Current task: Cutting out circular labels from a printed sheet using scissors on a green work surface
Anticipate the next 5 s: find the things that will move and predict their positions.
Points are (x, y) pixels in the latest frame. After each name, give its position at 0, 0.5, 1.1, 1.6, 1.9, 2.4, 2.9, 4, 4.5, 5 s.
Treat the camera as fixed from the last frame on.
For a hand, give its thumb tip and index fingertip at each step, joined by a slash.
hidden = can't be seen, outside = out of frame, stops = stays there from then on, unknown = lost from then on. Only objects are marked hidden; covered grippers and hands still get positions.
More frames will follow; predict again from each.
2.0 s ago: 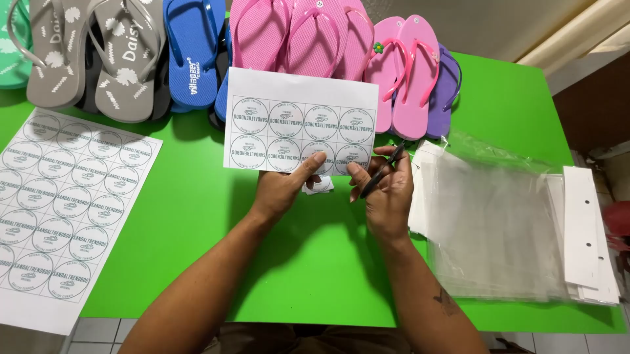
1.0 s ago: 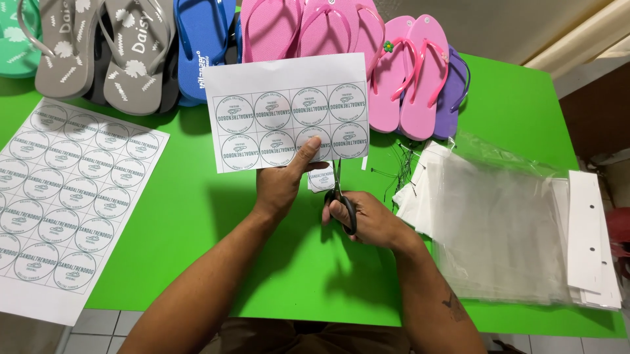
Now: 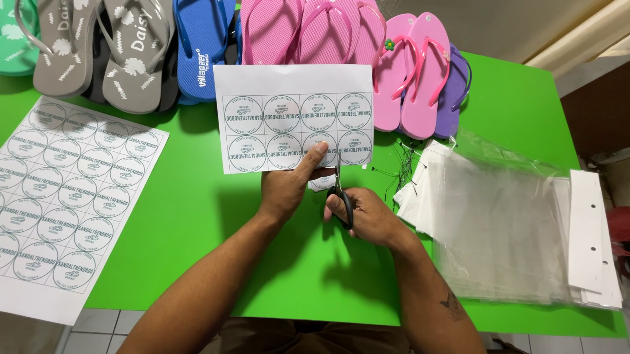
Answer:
left hand: (328, 145)/(325, 140) (326, 146)/(321, 140) (325, 148)/(322, 141) (327, 145)/(321, 136) (325, 146)/(317, 136) (325, 143)/(316, 130) (321, 145)/(315, 133) (322, 145)/(316, 136) (321, 147)/(315, 140) (328, 148)/(322, 147)

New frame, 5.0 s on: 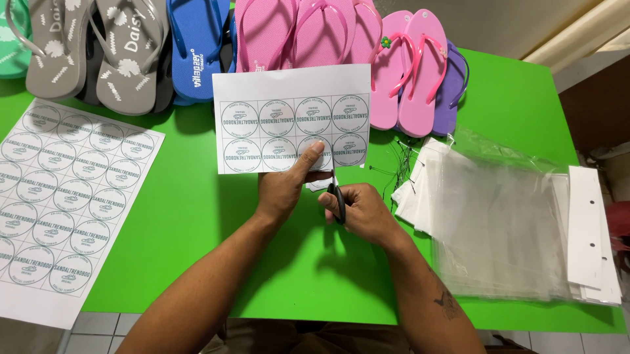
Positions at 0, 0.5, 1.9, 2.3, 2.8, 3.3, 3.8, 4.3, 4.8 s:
short printed label sheet: (292, 119) (292, 119) (301, 125) (300, 125) (299, 125) (298, 125) (298, 126) (304, 128) (305, 129)
left hand: (324, 148)/(319, 146) (324, 145)/(318, 144) (323, 154)/(313, 147) (320, 154)/(312, 146) (324, 154)/(315, 146) (326, 156)/(318, 148) (313, 150)/(303, 141) (321, 155)/(309, 143) (322, 155)/(310, 144)

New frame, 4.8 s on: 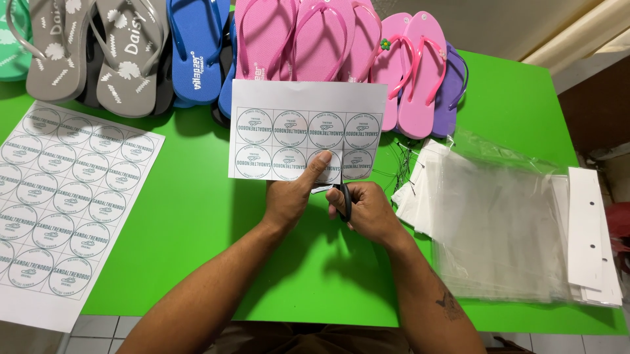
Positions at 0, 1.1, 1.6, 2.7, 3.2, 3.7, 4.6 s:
left hand: (322, 157)/(310, 146) (321, 153)/(310, 142) (321, 154)/(310, 144) (336, 160)/(324, 154) (335, 161)/(322, 152) (334, 159)/(320, 145) (329, 155)/(317, 146)

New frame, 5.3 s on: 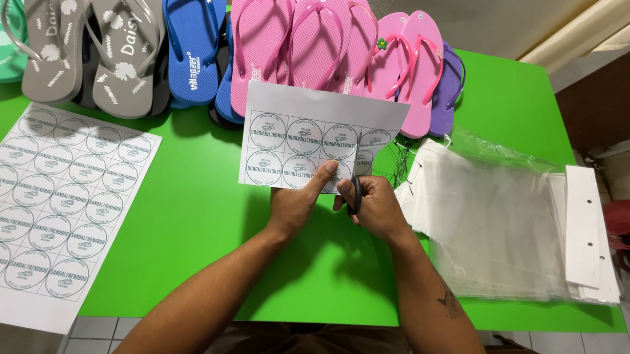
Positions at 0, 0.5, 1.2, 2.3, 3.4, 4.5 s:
black-handled scissors: (354, 178) (354, 178) (353, 175) (363, 173) stops
left hand: (338, 164)/(321, 151) (338, 160)/(322, 150) (334, 158)/(321, 151) (350, 163)/(337, 169) (347, 166)/(335, 171) (351, 164)/(339, 174)
right hand: (335, 176)/(340, 209) (336, 177)/(338, 209) (337, 177)/(341, 206) (342, 171)/(356, 208) (342, 172)/(354, 209) (348, 171)/(359, 207)

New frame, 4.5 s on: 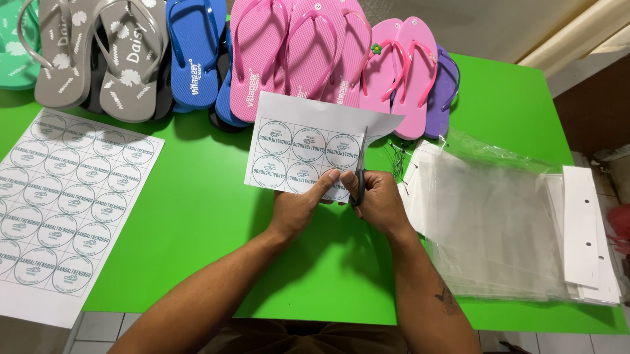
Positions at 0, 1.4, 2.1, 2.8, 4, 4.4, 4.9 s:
black-handled scissors: (359, 170) (363, 168) (368, 166) (368, 165) (373, 163) (372, 163) (378, 159)
short printed label sheet: (315, 148) (315, 148) (316, 149) (316, 149) (316, 149) (316, 151) (290, 142)
paper strip with two labels: hidden hidden hidden hidden (389, 148) (388, 150) (353, 176)
left hand: (343, 163)/(334, 173) (343, 171)/(334, 177) (347, 172)/(334, 176) (348, 171)/(333, 175) (350, 171)/(331, 171) (353, 169)/(332, 168) (329, 161)/(322, 170)
right hand: (341, 171)/(353, 206) (345, 166)/(359, 205) (347, 165)/(360, 200) (350, 163)/(361, 201) (357, 158)/(365, 197) (355, 158)/(365, 198) (364, 153)/(357, 188)

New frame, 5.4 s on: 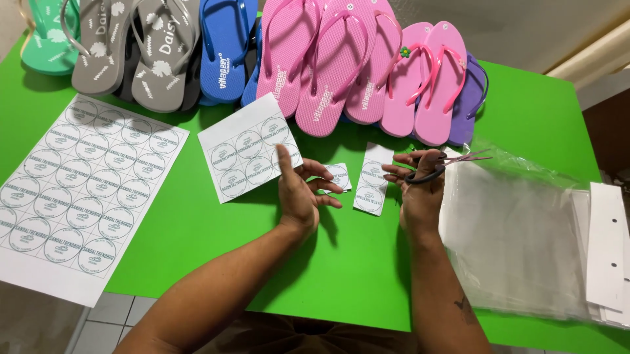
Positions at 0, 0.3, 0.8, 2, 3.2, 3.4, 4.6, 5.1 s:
black-handled scissors: (439, 165) (448, 166) (418, 168) (413, 168) (391, 166) (354, 194) stops
paper strip with two labels: (373, 178) (373, 178) (372, 177) (359, 161) (322, 131) (319, 129) (338, 148) (338, 148)
left hand: (277, 149)/(322, 170) (371, 207)/(369, 202) (367, 218)/(366, 213) (358, 179)/(352, 181) (326, 137)/(323, 139) (323, 135)/(320, 134) (341, 155)/(336, 150) (341, 155)/(336, 151)
right hand: (438, 151)/(411, 157) (439, 145)/(425, 155) (387, 160)/(416, 159) (378, 165)/(405, 156) (395, 165)/(364, 180) (351, 193)/(341, 220) (340, 195)/(338, 219) (339, 194)/(338, 220)

